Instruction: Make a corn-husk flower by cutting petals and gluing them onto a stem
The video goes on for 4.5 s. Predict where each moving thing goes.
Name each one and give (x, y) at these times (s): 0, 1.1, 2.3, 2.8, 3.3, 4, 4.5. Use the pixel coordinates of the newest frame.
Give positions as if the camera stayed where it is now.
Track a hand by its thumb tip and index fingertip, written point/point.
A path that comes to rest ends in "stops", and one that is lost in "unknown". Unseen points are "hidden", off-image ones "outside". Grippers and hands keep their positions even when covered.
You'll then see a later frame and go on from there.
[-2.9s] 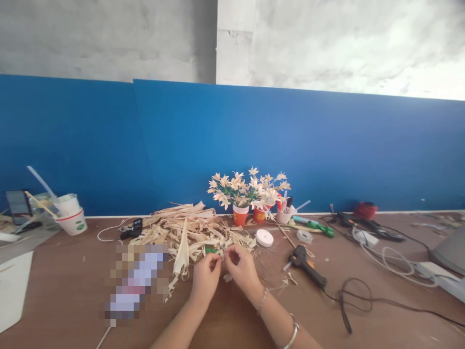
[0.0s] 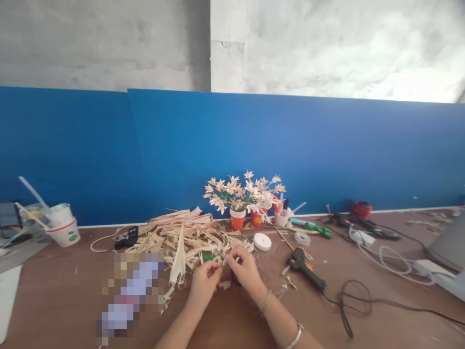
black hot glue gun: (302, 265) (299, 262) (240, 276) (241, 276) (240, 276) (240, 274) (268, 254)
right hand: (228, 255)/(230, 264) (308, 271)/(305, 264) (242, 279)/(242, 278) (241, 278)/(242, 279) (244, 280)/(242, 279) (241, 278)/(241, 277) (272, 265)/(273, 254)

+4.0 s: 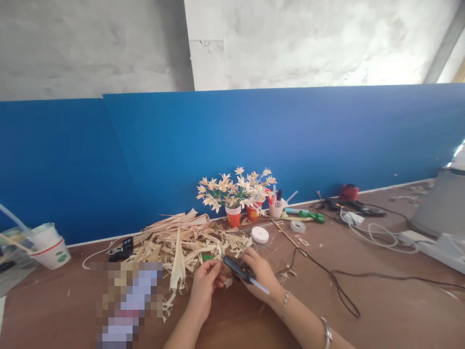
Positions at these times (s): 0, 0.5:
black hot glue gun: (240, 269) (266, 246)
right hand: (242, 273)/(242, 272) (271, 256)/(271, 245)

